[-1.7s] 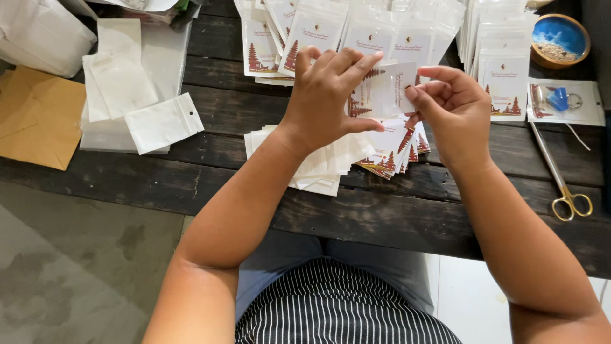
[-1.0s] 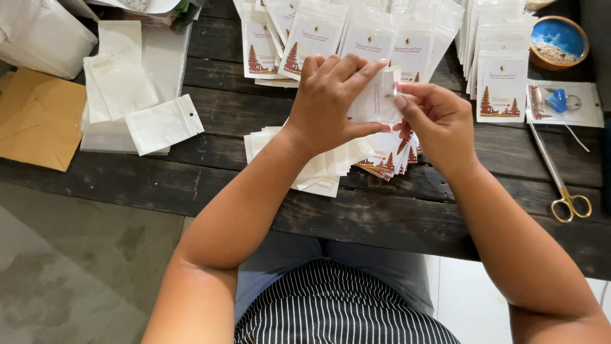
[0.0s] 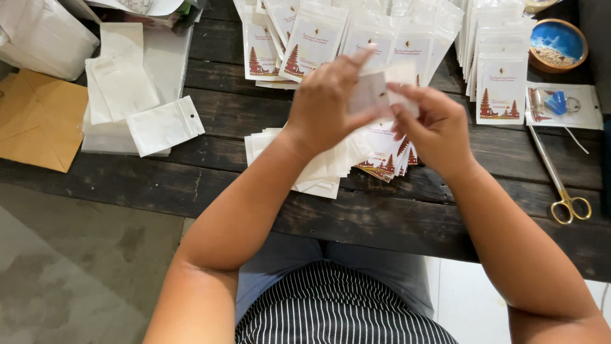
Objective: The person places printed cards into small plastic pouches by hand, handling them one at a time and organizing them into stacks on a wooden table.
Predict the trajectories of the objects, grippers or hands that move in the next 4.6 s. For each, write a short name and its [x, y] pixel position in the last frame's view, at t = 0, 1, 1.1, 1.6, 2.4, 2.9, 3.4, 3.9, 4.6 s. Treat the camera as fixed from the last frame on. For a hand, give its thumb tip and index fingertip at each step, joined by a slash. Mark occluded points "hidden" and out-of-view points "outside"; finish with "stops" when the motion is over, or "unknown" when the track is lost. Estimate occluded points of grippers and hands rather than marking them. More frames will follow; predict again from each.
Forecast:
small clear-front zip pouch: [374, 91] [338, 44] [336, 39] stops
printed card with red temple design: [363, 94] [342, 55] [342, 47] stops
small clear-front zip pouch: hidden hidden hidden [330, 147] [343, 137] [368, 85] [383, 94] [393, 65] [383, 81]
left hand: [388, 106]/[372, 51] [321, 56]/[319, 42] [332, 70]/[314, 79] [344, 121]/[328, 113] [349, 107]/[346, 102] [351, 62]/[346, 59] [392, 100]/[395, 88] [396, 118]/[385, 106] [390, 112]/[372, 118]
right hand: [396, 107]/[391, 89] [400, 103]/[402, 83] [401, 103]/[401, 85] [401, 103]/[399, 90] [402, 104]/[399, 92] [408, 93]/[410, 86] [398, 104]/[399, 98] [396, 109]/[401, 111] [390, 112]/[400, 120]

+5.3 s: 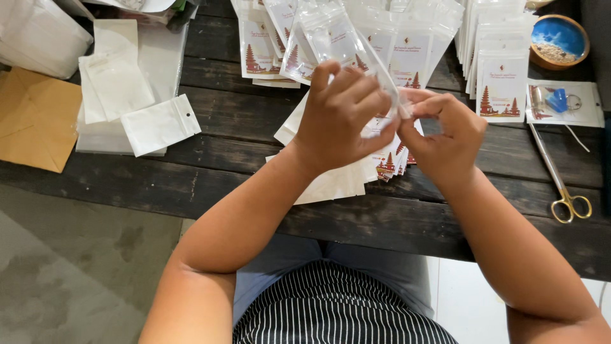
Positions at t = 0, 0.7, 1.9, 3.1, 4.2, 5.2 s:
small clear-front zip pouch: [381, 76] [381, 106] [363, 83] [372, 105] [353, 83] [363, 95]
printed card with red temple design: hidden hidden [394, 122] [400, 77] [401, 80] [386, 93]
left hand: [400, 116]/[384, 113] [393, 133]/[396, 72] [385, 101]/[372, 53] [392, 135]/[386, 82] [386, 103]/[367, 46] [383, 124]/[381, 64]
right hand: [398, 109]/[413, 115] [394, 106]/[411, 106] [394, 119]/[403, 106] [395, 108]/[409, 77] [411, 93]/[420, 72] [395, 108]/[404, 75]

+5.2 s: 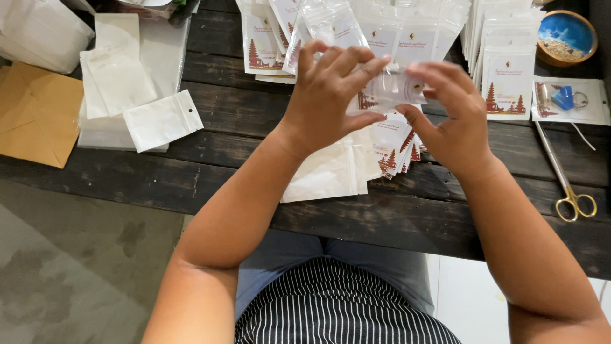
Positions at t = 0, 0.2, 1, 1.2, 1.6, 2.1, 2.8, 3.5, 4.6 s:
small clear-front zip pouch: [368, 91] [364, 83] [376, 93] [375, 94] [376, 96] [375, 95] [377, 102] [377, 84] [306, 29]
printed card with red temple design: [391, 89] [394, 77] [378, 93] [375, 94] [375, 97] [374, 96] [371, 104] [365, 87] [306, 35]
left hand: [387, 120]/[387, 59] [387, 111]/[379, 46] [396, 124]/[392, 57] [396, 126]/[394, 61] [395, 130]/[395, 64] [394, 125]/[394, 63] [396, 127]/[398, 71] [384, 106]/[381, 47] [317, 52]/[305, 9]
right hand: [400, 104]/[410, 71] [420, 90]/[442, 55] [411, 94]/[410, 89] [409, 95]/[408, 91] [407, 99]/[405, 95] [406, 100]/[402, 94] [395, 120]/[415, 112] [405, 96]/[409, 97] [359, 196]/[355, 154]

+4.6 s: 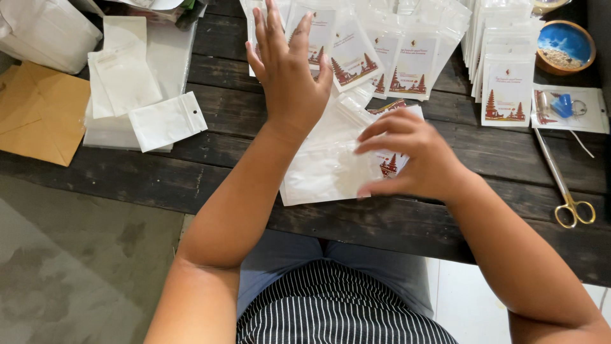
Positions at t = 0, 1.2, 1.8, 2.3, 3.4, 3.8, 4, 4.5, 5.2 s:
small clear-front zip pouch: [329, 174] [384, 91] [423, 62] [410, 69] [391, 79] [385, 81] [403, 77] [396, 101] [386, 125]
left hand: [321, 56]/[310, 15] [372, 80]/[373, 78] [378, 76]/[368, 72] [409, 118]/[393, 102] [389, 110]/[374, 120] [392, 116]/[381, 124] [396, 131]/[395, 94] [407, 121]/[412, 66] [401, 156]/[403, 98]
right hand: [361, 198]/[358, 157] [452, 87]/[439, 82] [452, 82]/[457, 85] [404, 106]/[409, 111] [397, 113]/[407, 123] [412, 107]/[420, 121] [409, 117]/[421, 116] [419, 106]/[433, 108] [392, 151]/[409, 135]

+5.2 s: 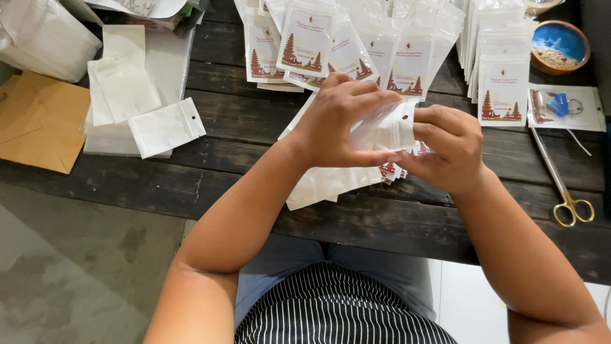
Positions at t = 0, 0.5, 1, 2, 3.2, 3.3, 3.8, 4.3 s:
small clear-front zip pouch: [382, 128] [384, 132] [386, 81] [365, 89] [374, 105] [375, 107] [362, 82] [363, 92]
printed card with red temple design: hidden hidden [389, 141] [394, 130] [409, 80] [408, 84] [427, 69] [409, 89]
left hand: [397, 159]/[398, 101] [396, 162]/[402, 106] [402, 119]/[385, 47] [390, 109]/[370, 63] [395, 135]/[387, 83] [398, 134]/[388, 89] [388, 108]/[367, 55] [393, 118]/[373, 60]
right hand: [388, 154]/[405, 137] [382, 160]/[402, 149] [421, 121]/[393, 83] [399, 119]/[408, 112] [406, 116]/[443, 54] [396, 117]/[423, 66] [418, 92]/[474, 41] [407, 105]/[426, 77]

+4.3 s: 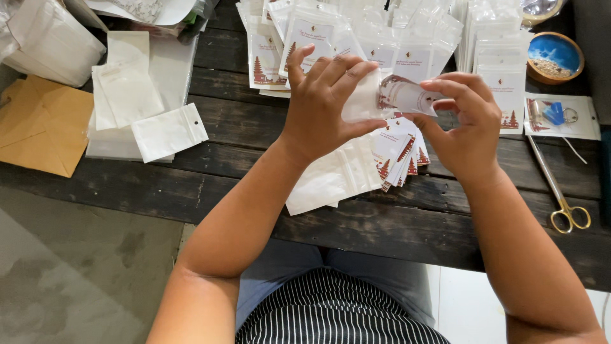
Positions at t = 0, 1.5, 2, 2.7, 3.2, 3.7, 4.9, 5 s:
small clear-front zip pouch: [363, 98] [371, 104] [375, 108] [376, 111] [378, 118] [379, 118] [343, 44] [343, 44]
printed card with red temple design: [409, 97] [384, 104] [375, 109] [374, 112] [372, 120] [372, 120] [341, 51] [341, 51]
left hand: [392, 125]/[373, 68] [395, 137]/[381, 72] [397, 141]/[387, 76] [399, 143]/[389, 81] [400, 144]/[396, 89] [402, 136]/[396, 87] [327, 67]/[317, 30] [331, 67]/[322, 36]
right hand: [406, 112]/[425, 85] [415, 104]/[417, 97] [408, 110]/[407, 102] [405, 118]/[411, 108] [405, 126]/[411, 109] [390, 133]/[406, 108] [413, 102]/[412, 102] [393, 120]/[395, 122]

